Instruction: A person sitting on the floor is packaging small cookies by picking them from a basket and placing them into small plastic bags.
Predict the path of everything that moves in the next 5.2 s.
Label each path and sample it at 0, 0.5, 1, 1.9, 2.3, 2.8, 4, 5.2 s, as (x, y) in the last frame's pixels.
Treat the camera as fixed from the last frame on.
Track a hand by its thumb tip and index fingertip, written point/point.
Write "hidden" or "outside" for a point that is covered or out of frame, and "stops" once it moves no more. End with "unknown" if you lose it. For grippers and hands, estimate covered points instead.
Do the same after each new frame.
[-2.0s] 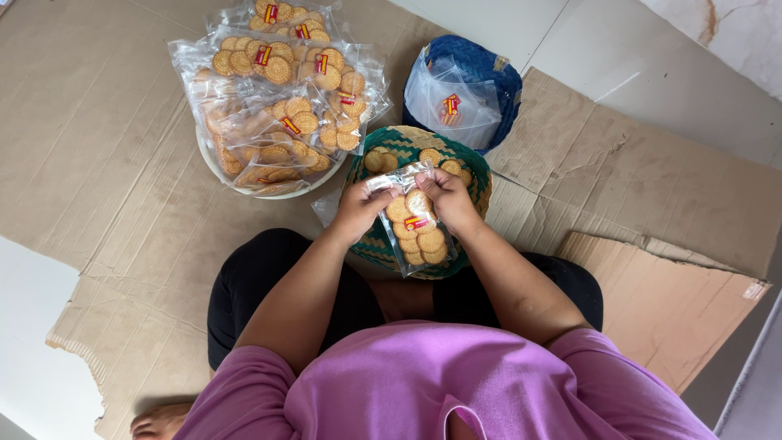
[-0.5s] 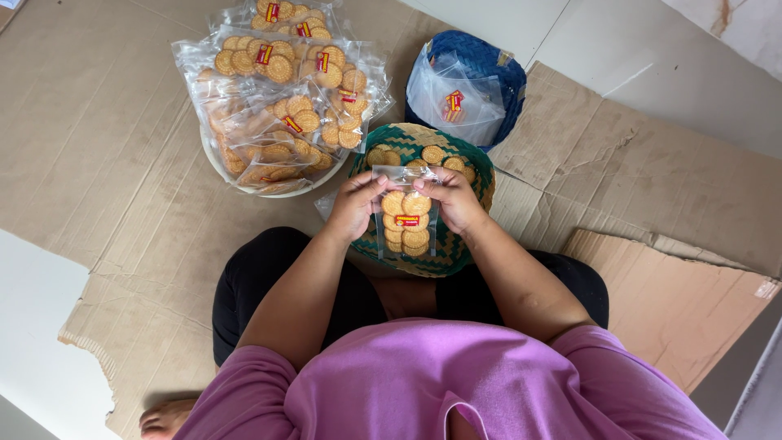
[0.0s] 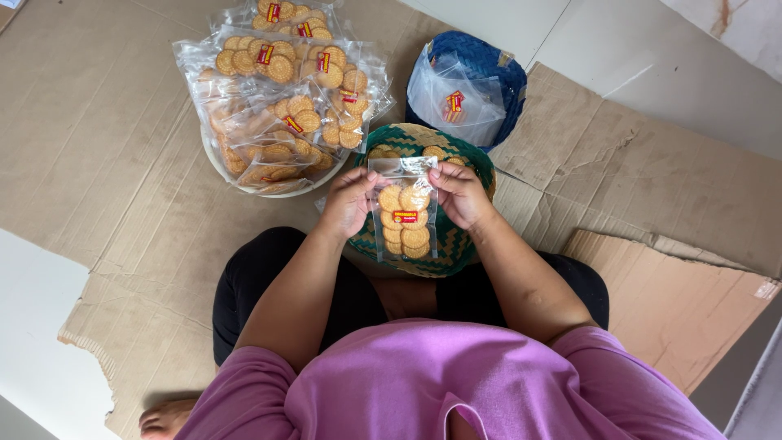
clear labelled bag full of cookies: (404, 214) (407, 210) (412, 208) (413, 209) (382, 190) (136, 154) (241, 136) (241, 136)
left hand: (374, 172)/(375, 180) (376, 175)/(376, 180) (382, 179)/(384, 182) (391, 185)/(391, 190) (356, 178)/(360, 175) (75, 143)/(82, 141) (161, 149)/(152, 132) (414, 181)/(419, 170)
right hand: (427, 170)/(427, 176) (428, 167)/(429, 176) (432, 161)/(431, 176) (432, 162)/(435, 179) (449, 145)/(440, 159) (440, 148)/(431, 161) (428, 200)/(439, 173) (465, 121)/(492, 79)

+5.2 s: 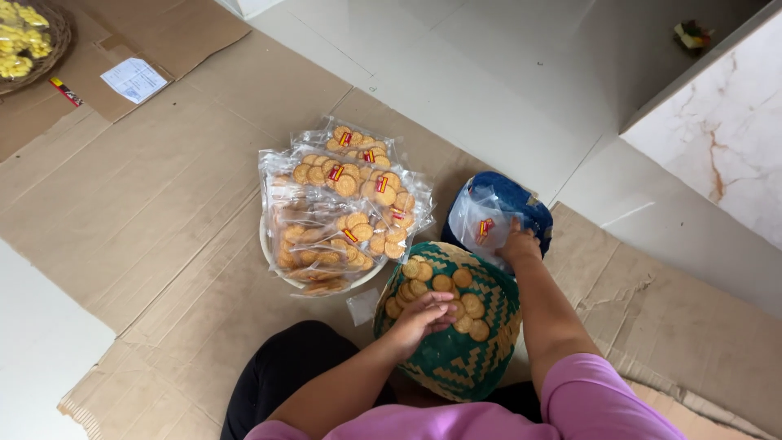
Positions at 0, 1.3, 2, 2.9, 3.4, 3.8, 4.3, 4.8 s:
clear plastic bag with red and yellow label: (485, 229) (431, 275) (394, 320) (407, 362) (430, 366) (442, 349) (432, 363) (414, 322)
left hand: (444, 306)/(448, 295) (404, 276)/(433, 264) (353, 267)/(408, 255) (423, 323)/(439, 337) (434, 368)/(459, 323) (422, 358)/(443, 321) (437, 319)/(444, 319) (398, 280)/(429, 290)
right hand: (491, 251)/(518, 219) (456, 303)/(459, 306) (415, 360)/(428, 368) (428, 356)/(438, 345) (458, 351)/(464, 350) (477, 338)/(484, 335) (457, 353)/(467, 352) (434, 313)/(444, 289)

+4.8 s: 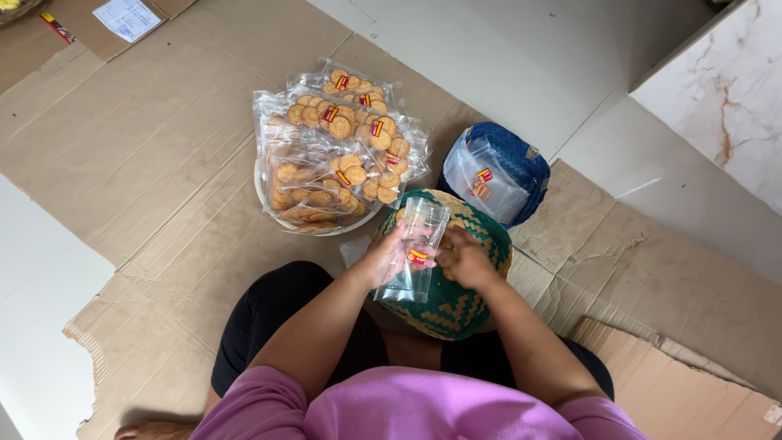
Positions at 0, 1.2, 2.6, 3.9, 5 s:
clear plastic bag with red and yellow label: (414, 254) (420, 283) (419, 271) (418, 281) (417, 285)
round golden cookie: hidden (448, 246) (410, 250) (417, 259) (419, 264)
left hand: (399, 216)/(430, 229) (415, 242)/(439, 262) (425, 263)/(424, 245) (425, 274)/(426, 259) (427, 290)/(433, 252)
right hand: (433, 254)/(444, 233) (456, 247)/(454, 239) (455, 273)/(458, 262) (452, 257)/(444, 245) (445, 262)/(444, 253)

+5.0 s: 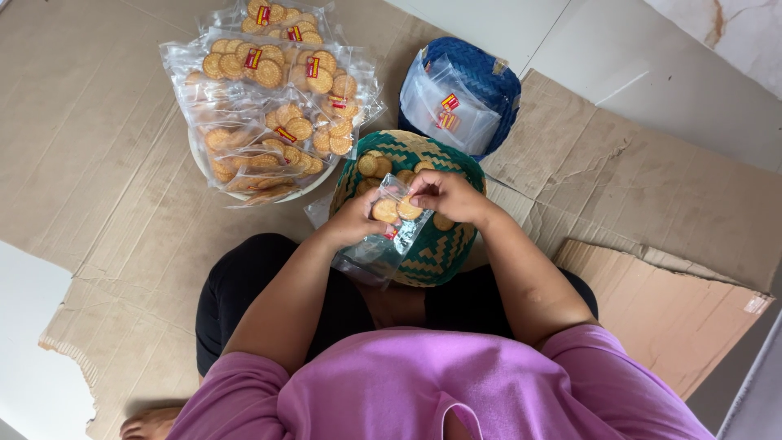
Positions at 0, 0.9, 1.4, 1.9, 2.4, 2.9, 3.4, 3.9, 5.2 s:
clear plastic bag with red and yellow label: (386, 232) (388, 228) (385, 215) (384, 217) (387, 225) (387, 227) (390, 230) (391, 233) (385, 226)
round golden cookie: (409, 208) (402, 219) (395, 209) (394, 213) (398, 223) (398, 222) (401, 225) (406, 231) (396, 227)
round golden cookie: hidden hidden hidden hidden (420, 167) (402, 199) (394, 197) (391, 205) (385, 201)
left hand: (397, 236)/(399, 195) (395, 225)/(396, 191) (387, 213)/(388, 183) (387, 214)/(387, 183) (391, 225)/(396, 190) (391, 224)/(394, 195) (396, 227)/(397, 202) (398, 226)/(399, 204) (391, 224)/(390, 200)
right hand: (412, 204)/(410, 194) (408, 217)/(399, 206) (431, 179)/(427, 173) (434, 197)/(432, 182) (423, 168)/(431, 153) (407, 201)/(408, 185) (404, 206)/(407, 191) (406, 205)/(405, 195) (424, 173)/(431, 158)

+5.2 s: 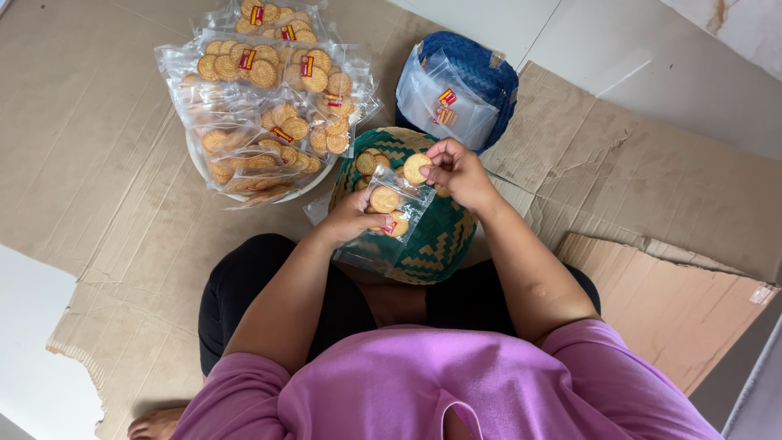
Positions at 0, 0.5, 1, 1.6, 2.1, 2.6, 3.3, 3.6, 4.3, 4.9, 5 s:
clear plastic bag with red and yellow label: (385, 225) (386, 227) (385, 227) (384, 230) (386, 225) (385, 225) (381, 220) (357, 191) (373, 214) (381, 229) (381, 229)
round golden cookie: hidden hidden hidden hidden hidden hidden (369, 225) (343, 202) (359, 220) (366, 231) (365, 231)
round golden cookie: (396, 225) (397, 226) (396, 226) (395, 229) (397, 225) (391, 230) (387, 227) (363, 201) (378, 223) (383, 237) (383, 237)
round golden cookie: (384, 199) (386, 200) (387, 201) (389, 204) (387, 199) (386, 202) (377, 196) (342, 173) (367, 192) (379, 209) (379, 207)
round golden cookie: (417, 169) (425, 160) (414, 195) (417, 199) (410, 203) (405, 210) (398, 206) (365, 176) (388, 203) (396, 219) (397, 219)
round golden cookie: hidden hidden hidden hidden hidden hidden hidden (426, 167) (427, 174) (412, 174) (408, 180)
left hand: (390, 222)/(389, 198) (394, 223)/(393, 200) (392, 224)/(394, 200) (393, 226)/(396, 203) (392, 221)/(395, 193) (394, 225)/(396, 197) (393, 217)/(391, 183) (359, 187)/(351, 155) (379, 208)/(380, 180) (392, 224)/(398, 198) (392, 223)/(397, 199)
right hand: (423, 171)/(430, 156) (428, 164)/(436, 143) (417, 195)/(409, 187) (413, 196)/(413, 187) (412, 205)/(408, 188) (411, 205)/(410, 198) (407, 194)/(399, 187) (424, 187)/(426, 174) (433, 174)/(433, 165) (417, 178)/(421, 163) (414, 184)/(415, 168)

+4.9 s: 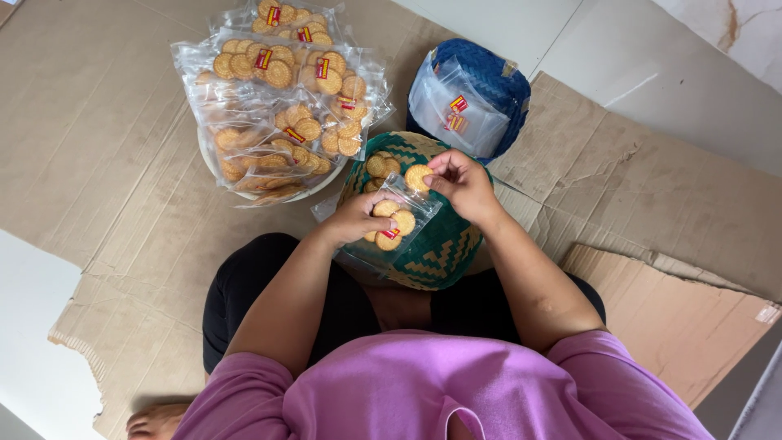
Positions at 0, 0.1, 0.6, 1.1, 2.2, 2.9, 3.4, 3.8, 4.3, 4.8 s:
round golden cookie: (389, 240) (388, 240) (396, 244) (388, 236) (387, 234) (385, 240) (383, 239) (383, 245) (386, 249) (385, 255)
round golden cookie: (419, 178) (415, 184) (403, 200) (381, 188) (379, 185) (384, 193) (388, 196) (391, 201) (389, 202) (388, 209)
round golden cookie: hidden hidden hidden hidden hidden (429, 157) (414, 194) (410, 206) (407, 206) (408, 214)
left hand: (398, 227)/(404, 201) (397, 226)/(403, 202) (405, 229)/(407, 207) (387, 201)/(386, 201) (386, 199)/(386, 199) (389, 208)/(390, 203) (393, 222)/(393, 207) (396, 224)/(395, 211) (400, 222)/(399, 208) (404, 223)/(401, 208)
right hand: (424, 182)/(429, 167) (421, 189)/(422, 173) (406, 205)/(412, 189) (425, 173)/(420, 172) (422, 204)/(426, 206) (440, 157)/(439, 147) (418, 190)/(414, 181) (410, 191)/(411, 196) (408, 214)/(406, 196) (408, 220)/(401, 201)

